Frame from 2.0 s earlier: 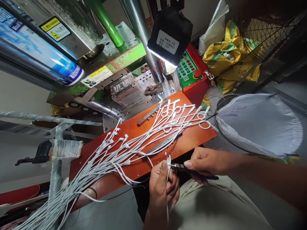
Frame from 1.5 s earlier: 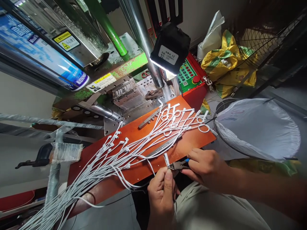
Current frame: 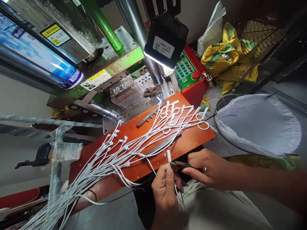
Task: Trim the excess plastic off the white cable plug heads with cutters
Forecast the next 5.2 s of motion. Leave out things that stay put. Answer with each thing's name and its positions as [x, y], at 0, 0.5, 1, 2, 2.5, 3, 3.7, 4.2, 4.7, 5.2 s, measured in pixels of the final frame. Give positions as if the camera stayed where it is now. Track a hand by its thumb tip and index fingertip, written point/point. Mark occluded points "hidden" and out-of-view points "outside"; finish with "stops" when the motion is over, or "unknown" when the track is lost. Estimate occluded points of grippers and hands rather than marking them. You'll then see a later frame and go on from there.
blue-handled cutters: [184, 166] [181, 166] [181, 170] [196, 181] [191, 167] [189, 174] [189, 165] [185, 163] [181, 162] [186, 169]
white cable with plug head: [169, 160] [164, 162] [165, 171] [175, 175] [173, 167] [172, 166] [170, 165] [153, 179] [171, 175] [171, 179]
left hand: [168, 168]/[177, 179] [168, 168]/[174, 173] [167, 171]/[172, 177] [169, 170]/[177, 178] [168, 167]/[175, 170] [168, 164]/[174, 171] [168, 167]/[171, 182] [153, 190]/[161, 204] [172, 179]/[174, 183] [168, 182]/[173, 188]
right hand: [184, 170]/[196, 178] [180, 167]/[190, 174] [180, 173]/[190, 179] [188, 178]/[207, 196] [192, 172]/[203, 175] [188, 176]/[207, 185] [191, 169]/[202, 174] unknown

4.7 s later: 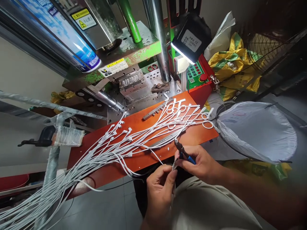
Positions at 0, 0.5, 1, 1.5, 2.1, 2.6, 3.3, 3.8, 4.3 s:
blue-handled cutters: [186, 155] [189, 163] [190, 167] [192, 167] [200, 179] [199, 181] [200, 180] [200, 162] [184, 159]
white cable with plug head: [174, 166] [173, 171] [176, 175] [178, 174] [176, 171] [177, 171] [176, 168] [172, 172] [177, 176]
left hand: [175, 170]/[176, 176] [171, 172]/[174, 179] [171, 176]/[176, 181] [177, 175]/[178, 181] [171, 172]/[174, 167] [172, 174]/[176, 174] [177, 171]/[182, 174] [167, 175]/[173, 172] [175, 182]/[179, 177]
right hand: [175, 162]/[180, 167] [188, 167]/[200, 170] [190, 168]/[204, 169] [190, 172]/[204, 171] [191, 163]/[216, 183] [192, 170]/[215, 195] [193, 166]/[214, 191] [195, 169]/[205, 175] [178, 171]/[182, 173]

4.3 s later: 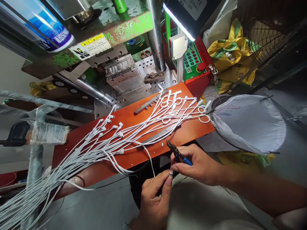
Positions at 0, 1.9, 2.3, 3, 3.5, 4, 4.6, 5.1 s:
blue-handled cutters: [179, 156] [208, 123] [188, 142] [184, 155] [183, 155] [186, 160] [188, 151] [187, 153]
white cable with plug head: [171, 173] [198, 128] [182, 153] [167, 160] [167, 159] [169, 158] [171, 156] [172, 157]
right hand: [172, 169]/[177, 171] [196, 130]/[195, 136] [182, 159]/[188, 161] [186, 159]/[195, 165] [184, 158]/[194, 162] [187, 161]/[199, 166] [190, 155]/[200, 159] [188, 156]/[200, 160]

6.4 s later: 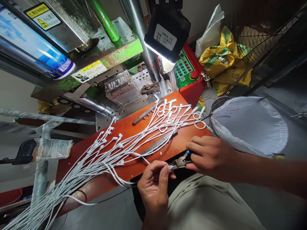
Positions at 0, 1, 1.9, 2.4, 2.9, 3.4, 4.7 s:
blue-handled cutters: [185, 160] [186, 161] [186, 163] [188, 156] [186, 160] [193, 153] [197, 149]
white cable with plug head: [171, 167] [172, 167] [172, 166] [174, 163] [173, 166] [172, 165] [196, 164]
right hand: [186, 164]/[199, 164] [187, 166]/[200, 165] [189, 167]/[198, 170] [190, 161]/[201, 163] [188, 165]/[201, 166] [194, 162]/[205, 163] [190, 157]/[188, 163]

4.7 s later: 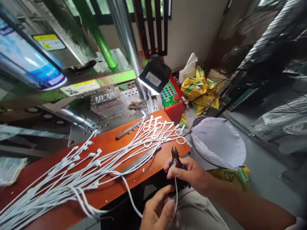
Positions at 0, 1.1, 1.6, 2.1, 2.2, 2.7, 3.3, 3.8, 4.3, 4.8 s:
blue-handled cutters: [177, 163] [206, 155] [187, 178] [150, 196] [149, 203] [150, 229] [155, 197] [158, 185] [156, 185] [154, 185]
white cable with plug head: [175, 178] [183, 180] hidden hidden hidden hidden hidden hidden hidden hidden
white cable with plug head: hidden hidden hidden [138, 170] [137, 179] [138, 195] [132, 192] [138, 195] stops
metal bar with pins: [139, 161] [139, 161] [149, 155] [140, 160] stops
right hand: [170, 171]/[168, 178] [197, 164]/[198, 164] [187, 189]/[180, 197] [146, 216]/[150, 216] [145, 227]/outside outside [148, 207]/[156, 221] [148, 200]/[152, 202] [148, 202]/[150, 205] [156, 191]/[161, 200]

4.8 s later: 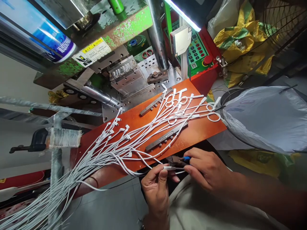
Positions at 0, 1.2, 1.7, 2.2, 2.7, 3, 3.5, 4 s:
left hand: [165, 169]/[168, 168] [172, 170]/[176, 168] [172, 169]/[176, 167] [169, 168]/[171, 165] [167, 167]/[169, 166] [166, 165]/[171, 168] [165, 166]/[170, 168] [165, 163]/[171, 168]
right hand: [187, 167]/[190, 174] [189, 170]/[200, 171] [190, 169]/[200, 173] [190, 168]/[199, 169] [187, 168]/[199, 172] [188, 169]/[198, 173] stops

